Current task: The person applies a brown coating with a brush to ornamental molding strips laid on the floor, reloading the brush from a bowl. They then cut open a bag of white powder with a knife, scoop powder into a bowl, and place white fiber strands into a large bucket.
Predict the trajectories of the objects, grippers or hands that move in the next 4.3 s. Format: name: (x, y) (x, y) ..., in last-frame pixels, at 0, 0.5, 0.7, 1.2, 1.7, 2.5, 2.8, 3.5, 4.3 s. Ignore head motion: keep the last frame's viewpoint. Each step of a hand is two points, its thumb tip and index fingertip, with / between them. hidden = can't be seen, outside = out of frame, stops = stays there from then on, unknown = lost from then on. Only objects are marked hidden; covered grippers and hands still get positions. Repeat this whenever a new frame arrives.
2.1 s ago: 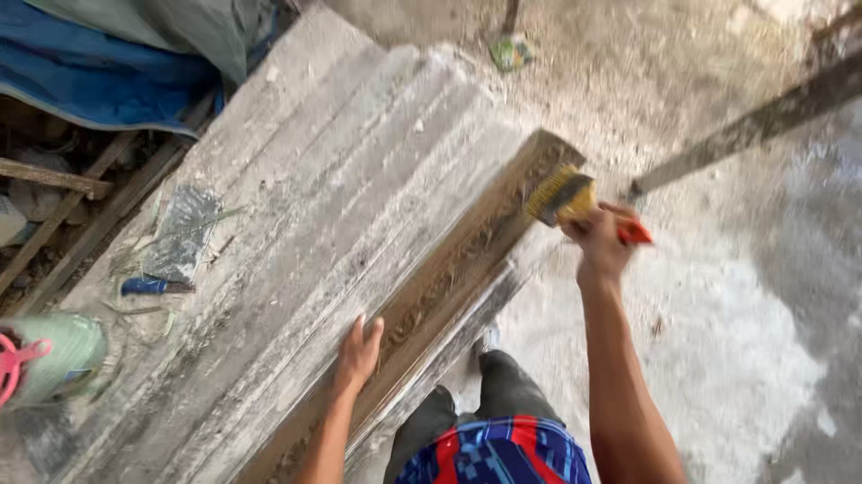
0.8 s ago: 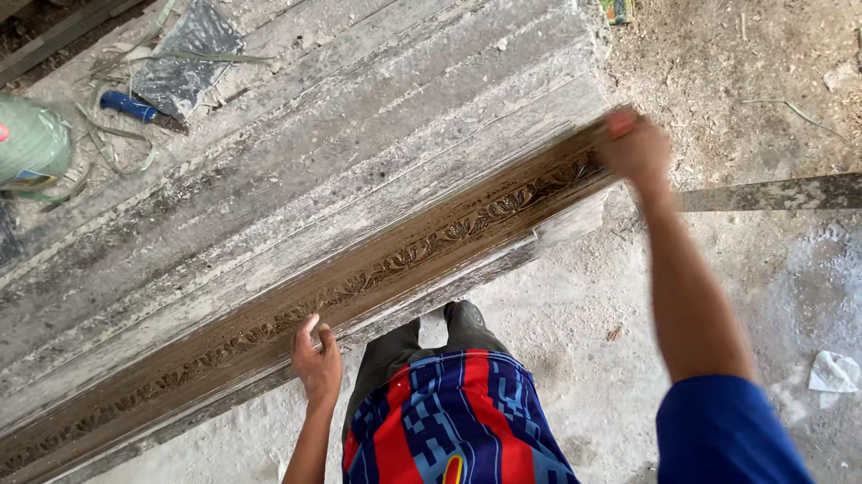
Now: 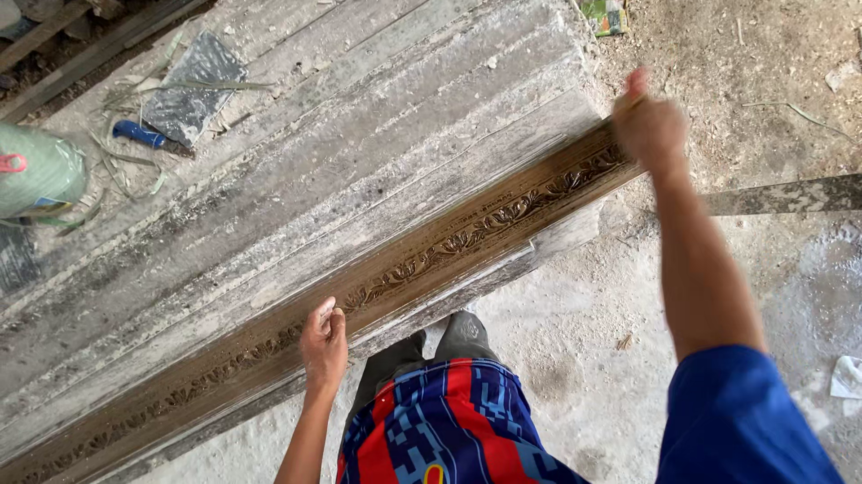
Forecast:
yellow paintbrush with red-tipped handle: (630, 105) (638, 137) (649, 166) (664, 151) (383, 296) (341, 323) (430, 261) (277, 302) (265, 342)
left hand: (341, 309)/(333, 298) (345, 298)/(338, 285) (344, 315)/(336, 304) (375, 288)/(368, 275) (342, 311)/(335, 298) (287, 345)/(283, 332) (249, 366)/(249, 356) (239, 385)/(241, 375) (255, 392)/(244, 386)
right hand: (621, 98)/(624, 134) (635, 132)/(637, 149) (636, 147)/(634, 162) (665, 137)/(648, 150) (400, 308)/(393, 296) (345, 343)/(333, 322) (428, 254)/(441, 259) (279, 298)/(293, 295) (274, 339)/(282, 339)

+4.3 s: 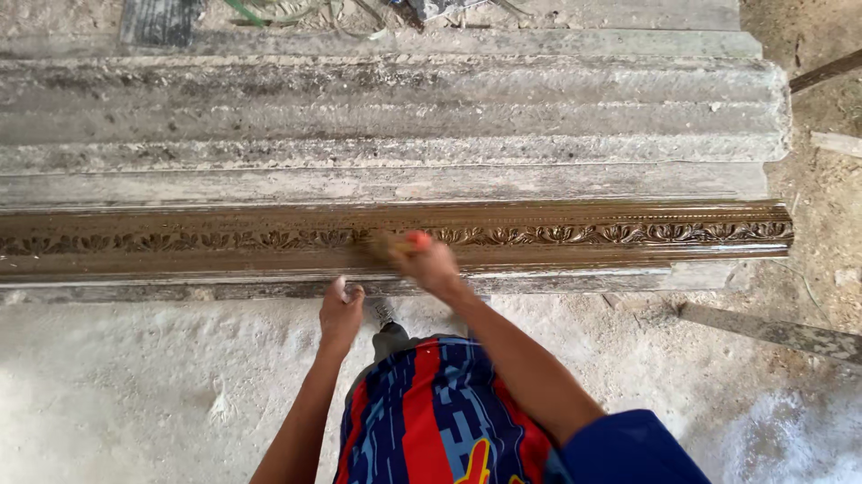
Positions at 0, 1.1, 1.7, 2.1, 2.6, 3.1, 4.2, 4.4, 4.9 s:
yellow paintbrush with red-tipped handle: (395, 246) (528, 245) (377, 254) (624, 247) outside (563, 216) (602, 216) (720, 214) (757, 225)
left hand: (361, 287)/(340, 277) (336, 282)/(325, 271) (340, 288)/(327, 276) (393, 287)/(374, 275) (438, 309)/(417, 295) (416, 306)/(396, 294) (391, 308)/(382, 297) (412, 308)/(402, 296) (386, 329)/(375, 318)
right hand: (409, 247)/(408, 251) (526, 244)/(526, 238) (374, 259)/(373, 249) (615, 242)/(622, 238) (861, 210)/(847, 232) (557, 214)/(562, 216) (594, 211)/(607, 229) (720, 204)/(724, 233) (752, 209)/(752, 228)

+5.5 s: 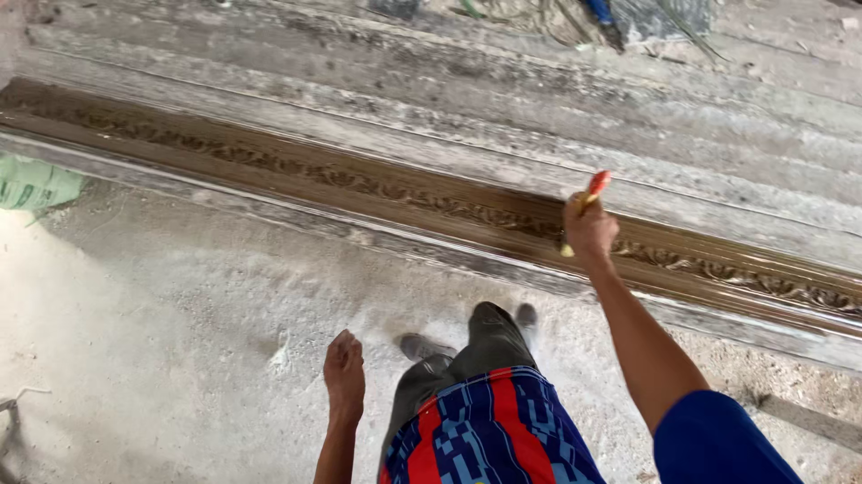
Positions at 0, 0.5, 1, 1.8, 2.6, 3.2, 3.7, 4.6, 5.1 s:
yellow paintbrush with red-tipped handle: (582, 208) (328, 144) (248, 156) (561, 264) (101, 168) (419, 255) (613, 309) (95, 135) (444, 227)
left hand: (358, 343)/(351, 333) (250, 336)/(248, 331) (152, 272)/(152, 267) (189, 214)/(196, 206) (78, 213)/(90, 205) (179, 199)/(187, 192) (200, 207)/(206, 201) (60, 212)/(60, 207) (173, 211)/(174, 201)
right hand: (570, 195)/(580, 199) (310, 134)/(331, 126) (236, 150)/(254, 165) (577, 249)/(574, 247) (101, 174)/(111, 160) (418, 252)/(412, 258) (620, 286)/(619, 288) (92, 136)/(106, 141) (448, 220)/(453, 218)

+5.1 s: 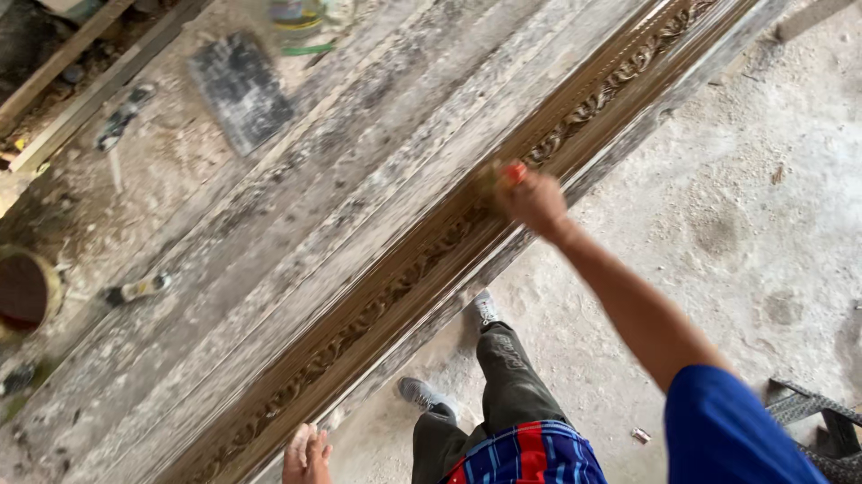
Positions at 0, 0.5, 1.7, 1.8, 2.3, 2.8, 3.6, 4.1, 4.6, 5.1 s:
yellow paintbrush with red-tipped handle: (502, 181) hidden outside outside (412, 223) (382, 252) outside (240, 379) (429, 188) (296, 320)
left hand: (314, 430)/(303, 424) (327, 430)/(318, 423) outside outside outside outside outside outside outside outside

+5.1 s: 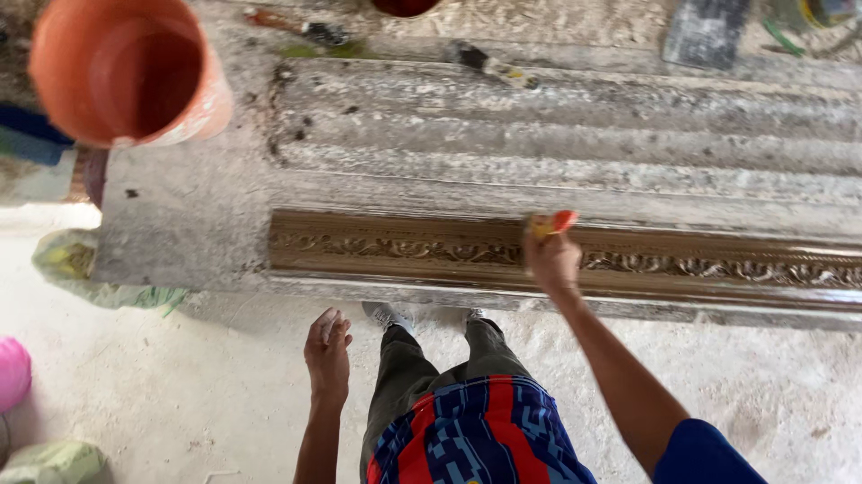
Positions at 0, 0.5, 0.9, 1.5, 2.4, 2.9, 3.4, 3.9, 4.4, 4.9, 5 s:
yellow paintbrush with red-tipped handle: (544, 230) (272, 199) (291, 263) (688, 285) (169, 222) (617, 209) (338, 197) (375, 227) (781, 269) (639, 254) (556, 245)
left hand: (338, 321)/(334, 311) (259, 363)/(257, 354) (265, 346)/(262, 337) (342, 264)/(326, 258) (305, 252)/(302, 248) (316, 251)/(308, 251) (321, 253)/(317, 261) (331, 269)/(324, 273) (329, 286)/(328, 289) (334, 286)/(333, 290) (337, 285)/(336, 289)
right hand: (534, 228)/(536, 228) (275, 197)/(283, 188) (325, 276)/(305, 258) (689, 286)/(665, 267) (203, 211)/(212, 211) (612, 196)/(627, 189) (350, 184)/(358, 192) (387, 224)/(395, 221) (772, 248)/(780, 264) (622, 242)/(625, 248) (541, 238)/(546, 243)

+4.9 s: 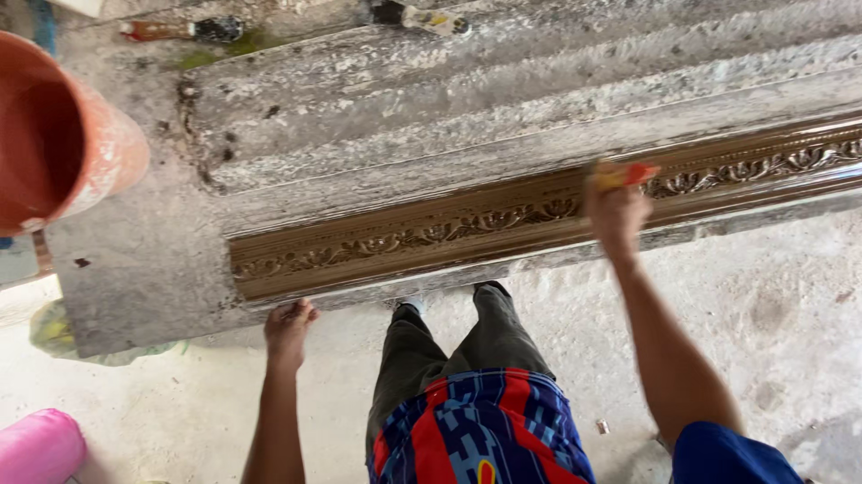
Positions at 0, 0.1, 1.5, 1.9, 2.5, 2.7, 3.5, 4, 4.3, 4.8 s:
yellow paintbrush with red-tipped handle: (614, 179) (523, 193) (848, 182) (684, 168) (208, 253) (228, 234) outside outside stops
orange plastic bucket: (57, 134) (57, 134) (57, 134) (57, 134) (57, 134) (57, 134) (57, 134) outside (23, 102) outside
left hand: (310, 292)/(311, 296) (312, 290)/(313, 295) (365, 322)/(353, 319) (353, 330)/(341, 328) (280, 388)/(273, 383) (276, 381)/(270, 377) (262, 378)/(257, 384) (227, 358)/(224, 353) (165, 381)/(170, 369) outside
right hand: (596, 168)/(601, 173) (507, 187)/(515, 190) outside/(832, 186) (676, 158)/(688, 156) (196, 259)/(206, 247) (211, 227)/(219, 215) outside (76, 162)/(97, 179) (99, 170)/(106, 174) outside

